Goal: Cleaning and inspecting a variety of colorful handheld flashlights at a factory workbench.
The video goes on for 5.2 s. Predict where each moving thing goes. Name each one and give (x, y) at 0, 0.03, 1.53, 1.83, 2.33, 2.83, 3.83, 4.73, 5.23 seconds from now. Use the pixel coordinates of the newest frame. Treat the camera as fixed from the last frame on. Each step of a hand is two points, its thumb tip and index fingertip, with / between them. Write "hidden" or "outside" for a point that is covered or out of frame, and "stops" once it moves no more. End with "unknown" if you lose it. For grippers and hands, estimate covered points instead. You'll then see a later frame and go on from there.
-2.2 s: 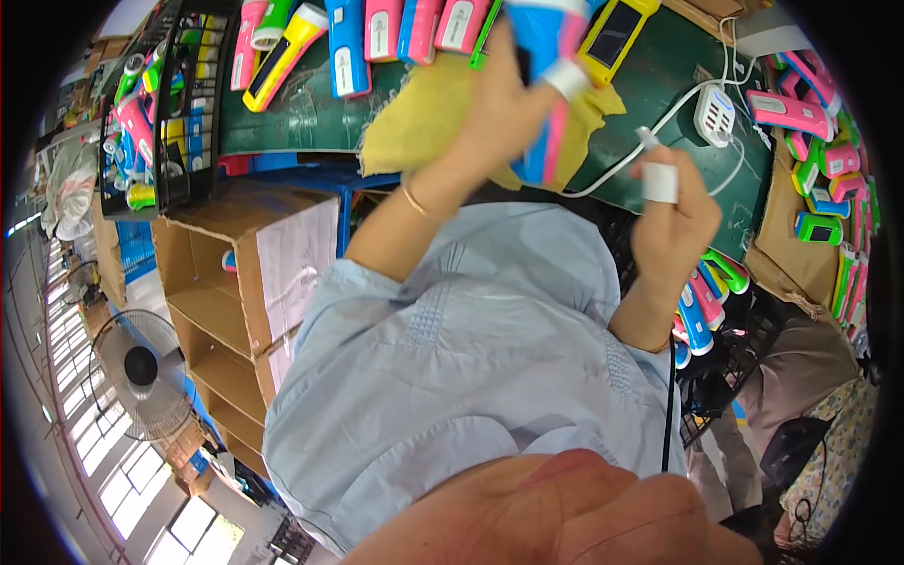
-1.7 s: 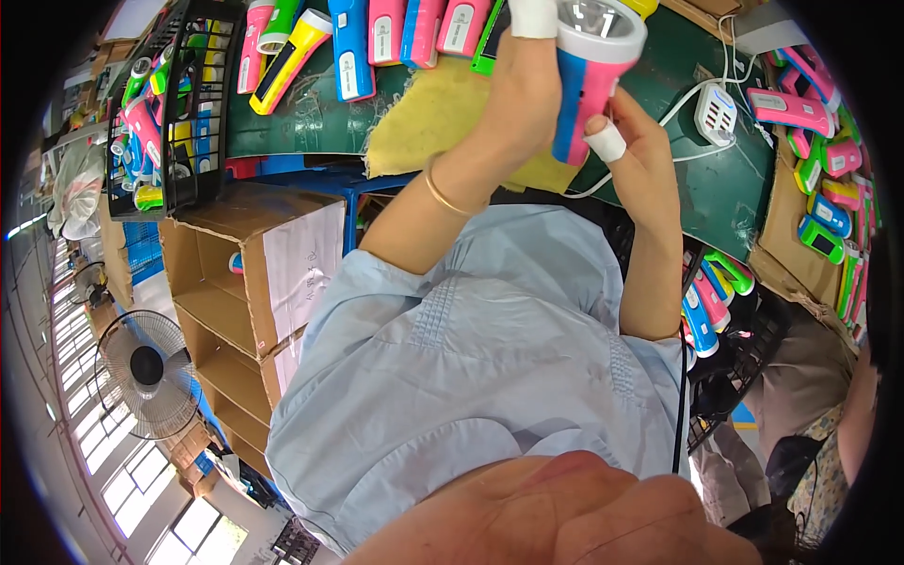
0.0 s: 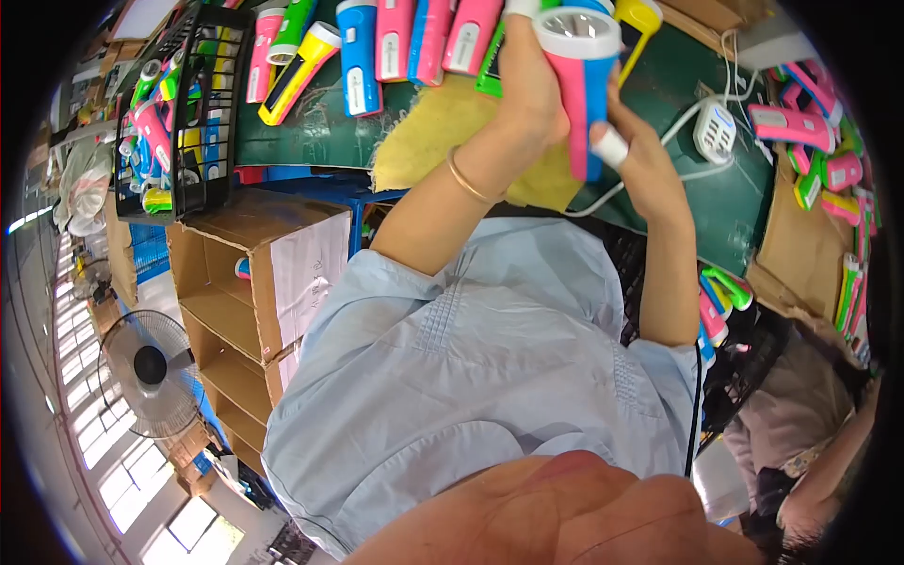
blue and yellow flashlight: hidden hidden (578, 124) (578, 91) (567, 41) (579, 82) (528, 91) (555, 129) (574, 131)
white USB charging cable: (672, 130) (672, 128) (672, 136) (666, 143) (633, 178) (601, 206) (639, 174) (657, 150) (622, 191)
left hand: (540, 6)/(595, 28) (543, 1)/(598, 28) (594, 96)/(595, 92) (595, 44)/(606, 61) outside (581, 31)/(598, 49) (482, 24)/(543, 31) (585, 135)/(582, 106) (601, 160)/(582, 66)
right hand: (583, 121)/(577, 99) (599, 126)/(590, 107) (625, 173)/(622, 150) (638, 180)/(633, 160) (661, 147)/(652, 130) (620, 120)/(613, 103) (566, 247)/(564, 222) (606, 186)/(597, 176) (639, 164)/(629, 175)

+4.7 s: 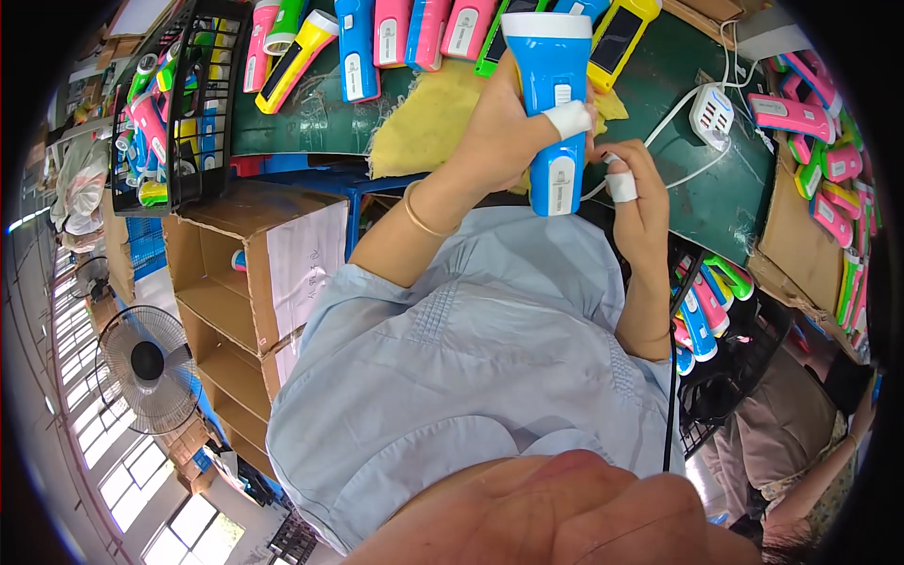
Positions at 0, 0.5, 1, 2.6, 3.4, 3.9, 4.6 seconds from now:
blue and yellow flashlight: (554, 113) (573, 115) (570, 95) (839, 193) stops
pink and green flashlight: hidden hidden hidden hidden (574, 118) (580, 67) (583, 85)
white USB charging cable: (658, 130) (625, 168) (676, 106) (664, 133) (667, 120) (663, 123) (615, 179)
left hand: (586, 111)/(582, 84) (602, 138)/(580, 45) (598, 125)/(575, 59) outside (595, 90)/(598, 83) (597, 35)/(605, 33) (581, 21)/(601, 39)
right hand: (607, 165)/(598, 156) (641, 140)/(631, 152) (606, 113)/(615, 120) (773, 122)/(760, 97) (628, 161)/(628, 138) (635, 156)/(627, 142) (622, 122)/(620, 104)

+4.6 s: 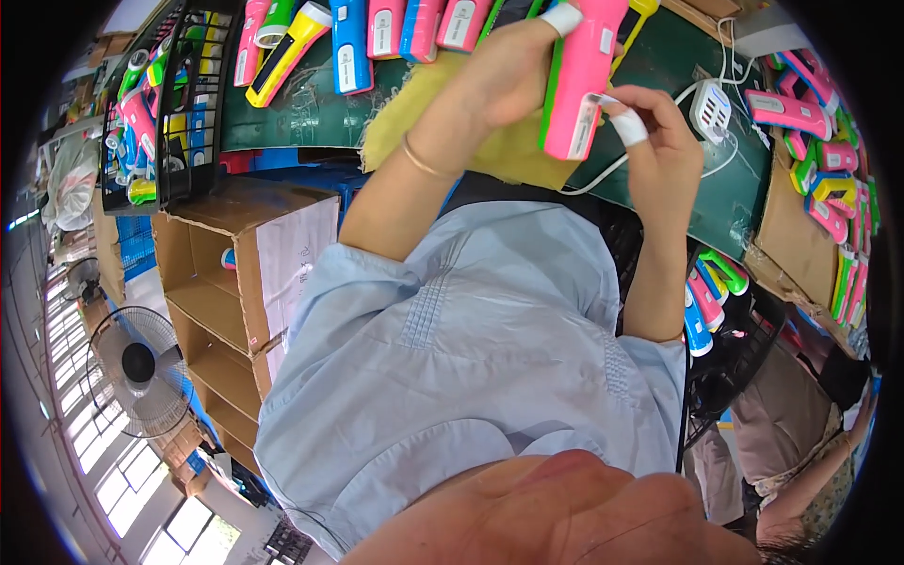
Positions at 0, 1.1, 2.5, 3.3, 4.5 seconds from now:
pink and green flashlight: (581, 73) (593, 206) (563, 81) (565, 76) (573, 60)
white USB charging cable: (613, 168) (646, 130) (673, 108) (666, 107) (666, 115)
left hand: (579, 10)/(598, 29) (590, 224)/(614, 156) (593, 126)/(558, 52) (488, 3)/(562, 11) outside/(579, 2)
right hand: (619, 111)/(617, 93) (567, 175)/(576, 130) (583, 107)/(603, 118) (565, 138)/(598, 97) (571, 86)/(549, 78)

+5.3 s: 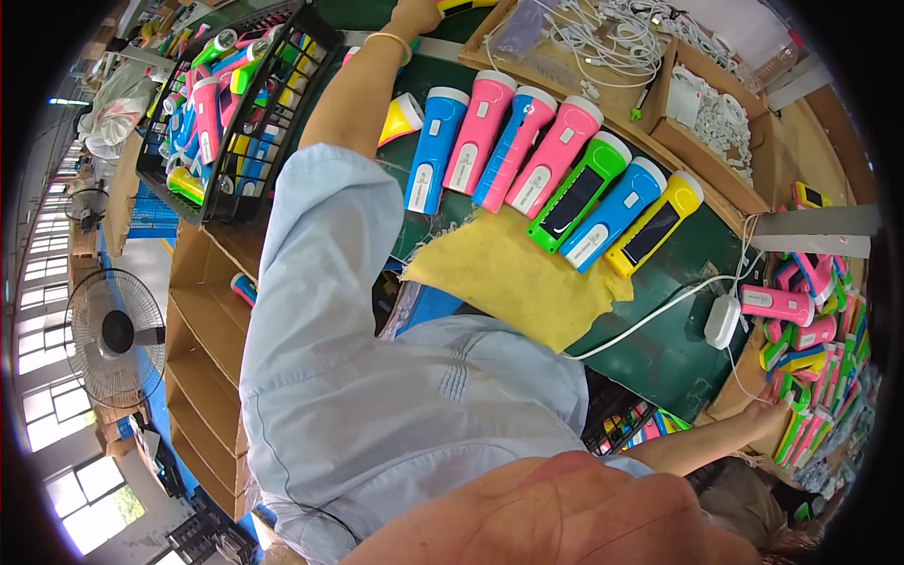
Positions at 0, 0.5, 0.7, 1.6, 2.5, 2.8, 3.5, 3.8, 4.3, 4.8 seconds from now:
pink and green flashlight: (718, 356) (763, 425) stops
pink and yellow flashlight: (463, 6) (647, 286) (682, 319) (727, 475) (747, 487) (687, 446) (583, 318) (598, 287) (607, 240) (597, 290)
white USB charging cable: (657, 314) (606, 322) (588, 325) (665, 292) (658, 294) (657, 291) (636, 296) (654, 281) (613, 317) (678, 274)
left hand: (437, 14)/(425, 7) (605, 323)/(596, 368) (591, 347)/(594, 326) (604, 380)/(615, 372) (599, 331)/(610, 351) (599, 325)/(615, 354) (614, 287)/(625, 294) (620, 259)/(627, 259) (638, 189)/(633, 182) (621, 243)/(630, 255)
right hand: (791, 395)/(789, 385) (641, 292)/(626, 265) (637, 338)/(658, 318) (753, 455)/(760, 405) (775, 478)/(776, 412) (746, 450)/(745, 384) (645, 335)/(658, 304) (615, 342)/(611, 326) (623, 339)/(624, 324) (593, 366)/(599, 347)

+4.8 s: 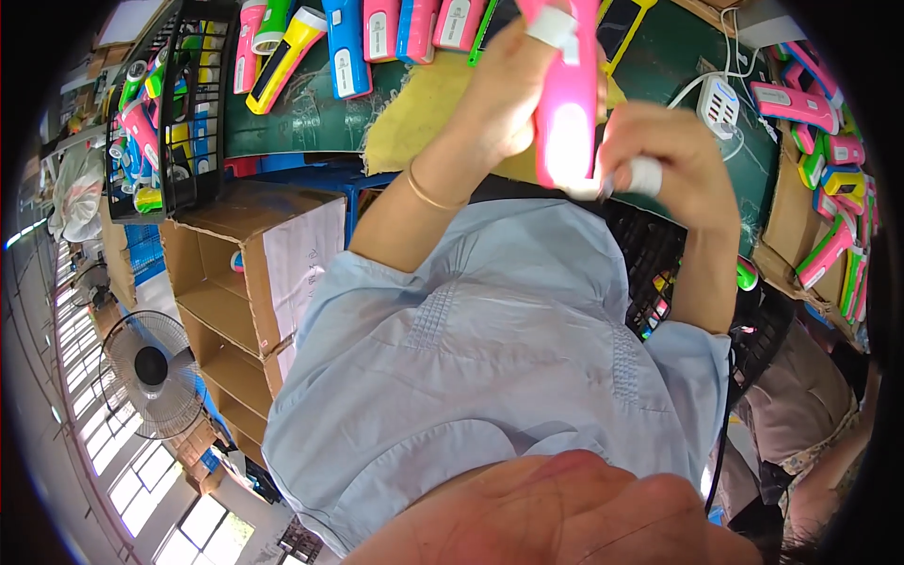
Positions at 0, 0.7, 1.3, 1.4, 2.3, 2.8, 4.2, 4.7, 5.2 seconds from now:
pink and yellow flashlight: (566, 88) (614, 202) (570, 120) (572, 119) (529, 61) (578, 82) (825, 154) (846, 183) (846, 183)
blue and yellow flashlight: hidden hidden hidden hidden hidden hidden hidden outside (764, 279)
white USB charging cable: (678, 97) (671, 112) (622, 163) (622, 164) (641, 140) (669, 110) (658, 137) stops
left hand: (560, 17)/(589, 41) (602, 225)/(634, 149) (599, 167)/(568, 66) (602, 163)/(571, 67) (571, 52)/(540, 17) outside/(583, 27) outside unknown
right hand: (599, 176)/(598, 152) (569, 158)/(583, 113) (636, 156)/(628, 162) (631, 151)/(625, 156) (682, 158)/(669, 141) (577, 112)/(560, 83) (835, 177)/(817, 148) unknown

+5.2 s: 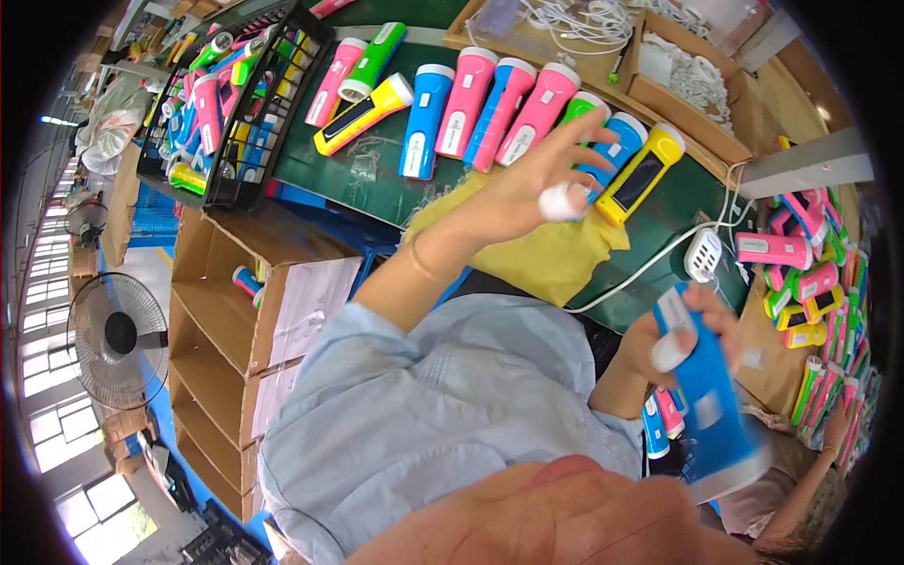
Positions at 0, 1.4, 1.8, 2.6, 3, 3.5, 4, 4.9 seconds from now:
blue and yellow flashlight: (706, 393) (574, 166) (586, 209) (585, 267) (582, 303) (574, 256) (580, 244) (576, 214)
white USB charging cable: (640, 271) (607, 300) (593, 308) (656, 261) (659, 256) (652, 267) (665, 255) (635, 284)
left hand: (605, 213)/(610, 124) (611, 127)/(567, 68) (611, 169)/(611, 179) (579, 292)/(608, 261) (571, 312)/(597, 264) (592, 282)/(589, 219) (591, 272)/(588, 217) (605, 225)/(589, 180)
right hand: (625, 264)/(651, 234) (628, 279)/(623, 264) (612, 237)/(608, 224) (552, 300)/(584, 270) (595, 290)/(594, 270) (619, 292)/(611, 293) (608, 267)/(615, 274) (662, 311)/(659, 291)

